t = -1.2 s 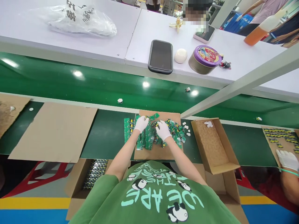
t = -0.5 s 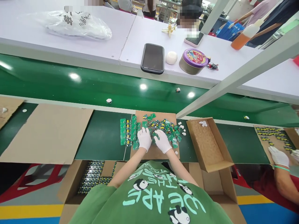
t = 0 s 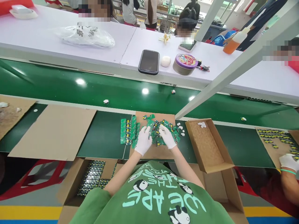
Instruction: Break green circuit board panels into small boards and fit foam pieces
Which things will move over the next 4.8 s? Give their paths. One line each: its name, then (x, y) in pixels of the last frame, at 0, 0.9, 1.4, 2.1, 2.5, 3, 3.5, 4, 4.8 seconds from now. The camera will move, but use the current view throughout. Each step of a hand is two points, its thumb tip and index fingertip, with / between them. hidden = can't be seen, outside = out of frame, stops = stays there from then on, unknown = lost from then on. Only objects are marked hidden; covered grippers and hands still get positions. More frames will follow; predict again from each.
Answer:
green circuit board strip: (154, 131) (143, 135) (140, 138) (140, 136) (143, 133) (141, 133) (146, 129) (149, 125) hidden
left hand: (148, 136)/(149, 127) (141, 141)/(139, 146) (136, 137)/(132, 143) (137, 131)/(138, 130) (142, 134)/(140, 138) (141, 135)/(140, 136) (145, 132)/(146, 133) (146, 126)/(147, 128) (147, 147)/(146, 152)
right hand: (160, 130)/(159, 126) (146, 132)/(145, 132) (140, 131)/(139, 127) (140, 133)/(140, 129) (145, 129)/(144, 127) (144, 130)/(144, 127) (147, 129)/(148, 127) (153, 123)/(153, 123) (150, 131)/(149, 130)

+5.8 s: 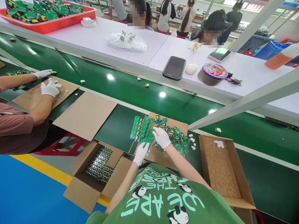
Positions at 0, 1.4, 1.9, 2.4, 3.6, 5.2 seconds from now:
green circuit board strip: (150, 138) (154, 134) (152, 139) (155, 136) (151, 137) (152, 146)
left hand: (150, 142)/(149, 146) (154, 143)/(153, 146) (153, 146)/(152, 142) (155, 137)/(153, 137) (150, 147)/(148, 147) (150, 142)/(150, 146)
right hand: (153, 132)/(152, 129) (156, 140)/(155, 138) (154, 134)/(155, 131) (157, 136)/(155, 133) (152, 132)/(154, 129) (153, 133)/(152, 133)

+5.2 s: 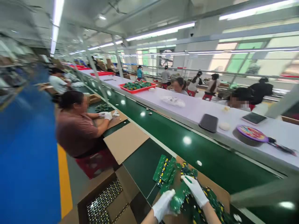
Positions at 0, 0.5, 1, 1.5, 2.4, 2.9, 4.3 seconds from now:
green circuit board strip: (169, 182) (169, 182) (169, 182) (169, 182) (169, 180) (184, 189) (179, 182)
green circuit board strip: (178, 198) (178, 192) (178, 188) (181, 191) hidden hidden hidden
left hand: (176, 191)/(176, 198) (176, 198)/(172, 198) (177, 192)/(174, 192) (180, 196)/(179, 190) (172, 174)/(169, 172) (182, 206)/(180, 193) (173, 175)/(171, 181)
right hand: (182, 178)/(180, 179) (179, 183)/(177, 181) (180, 182)/(181, 177) unknown

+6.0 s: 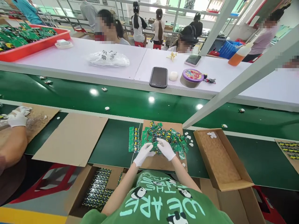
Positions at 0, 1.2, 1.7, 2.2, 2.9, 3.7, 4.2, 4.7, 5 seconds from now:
green circuit board strip: (144, 137) (145, 136) (147, 143) (143, 148) (145, 144) (145, 144) (149, 147) (145, 138) hidden
right hand: (158, 145)/(156, 140) (158, 147)/(159, 141) (150, 140)/(148, 139) (147, 143)/(147, 136) (149, 144)/(150, 137) (150, 143)/(149, 141) (151, 148)/(150, 145) (156, 136)/(159, 131) (153, 145)/(154, 139)

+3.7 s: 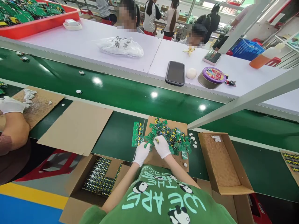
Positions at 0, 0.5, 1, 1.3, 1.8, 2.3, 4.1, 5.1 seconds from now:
green circuit board strip with yellow components: (141, 134) (141, 134) (141, 134) (140, 131) (141, 133) (151, 146) (154, 140) (150, 138)
green circuit board strip: (150, 141) (153, 145) (149, 134) hidden hidden hidden hidden hidden
left hand: (150, 144)/(149, 147) (151, 147)/(153, 145) (150, 136)/(146, 130) (144, 143)/(139, 135) (143, 142)/(140, 137) (147, 146)/(152, 148) (155, 141)/(154, 137) (152, 131)/(150, 130)
right hand: (154, 141)/(154, 139) (155, 146)/(155, 143) (161, 135)/(165, 129) (157, 143)/(158, 136) (159, 142)/(158, 137) (162, 135)/(160, 131) (158, 140)/(158, 136) (160, 137)/(162, 129)

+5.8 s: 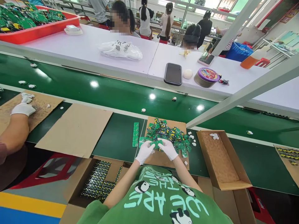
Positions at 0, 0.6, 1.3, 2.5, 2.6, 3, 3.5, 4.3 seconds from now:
green circuit board strip: (135, 134) (135, 134) (135, 134) (135, 134) (135, 134) (137, 133) (155, 142) (156, 145)
green circuit board strip with yellow components: (156, 144) (146, 142) hidden hidden hidden hidden hidden hidden
left hand: (155, 144)/(154, 143) (147, 144)/(143, 141) (144, 141)/(140, 134) (157, 142)/(155, 141) unknown
right hand: (159, 144)/(157, 139) (164, 137)/(165, 131) (160, 144)/(158, 139) (162, 136)/(163, 131) (163, 134)/(168, 128) (160, 143)/(161, 137) (162, 134)/(160, 132) (158, 140)/(157, 137)

